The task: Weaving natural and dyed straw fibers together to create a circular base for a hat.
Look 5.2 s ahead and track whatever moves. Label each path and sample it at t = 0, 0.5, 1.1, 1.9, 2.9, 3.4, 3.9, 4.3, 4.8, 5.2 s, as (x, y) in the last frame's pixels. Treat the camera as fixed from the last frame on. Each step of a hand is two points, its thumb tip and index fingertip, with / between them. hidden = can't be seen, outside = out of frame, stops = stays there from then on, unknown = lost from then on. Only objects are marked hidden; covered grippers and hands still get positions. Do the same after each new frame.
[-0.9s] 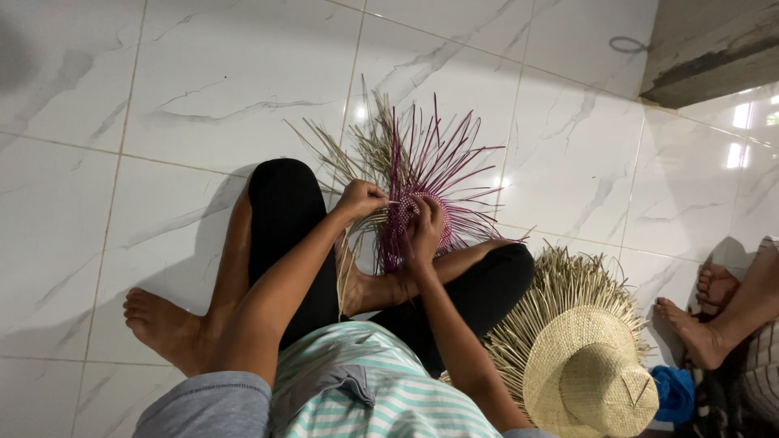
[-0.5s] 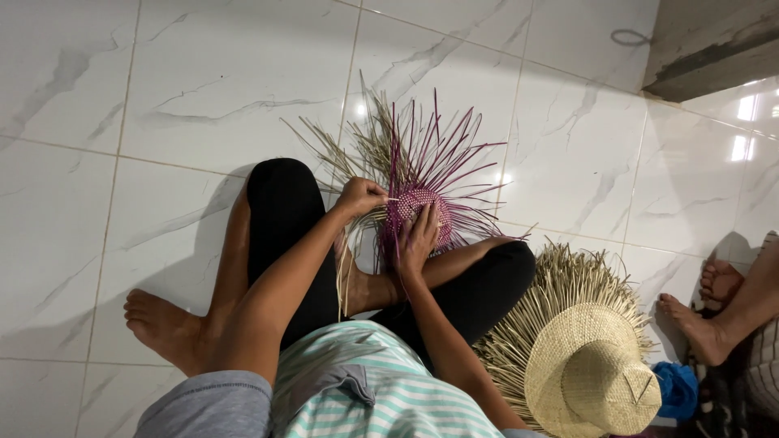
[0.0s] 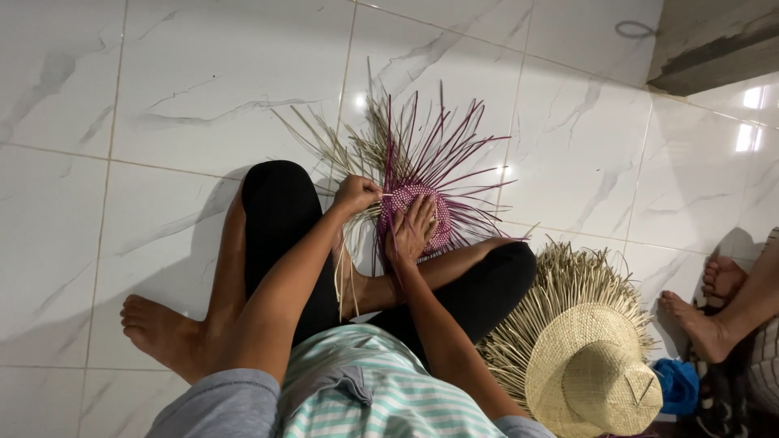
pale natural straw strand: (380, 195) (382, 197) (380, 194) (381, 192) (368, 196) (363, 197) stops
left hand: (382, 198)/(381, 193) (384, 199)/(384, 193) (384, 195)/(383, 191) (383, 195)/(382, 191) (362, 192)/(363, 186) stops
right hand: (400, 210)/(422, 195) (395, 208)/(421, 192) (400, 213)/(423, 195) (400, 196)/(423, 176) (400, 220)/(426, 203) (399, 220)/(426, 202) unknown

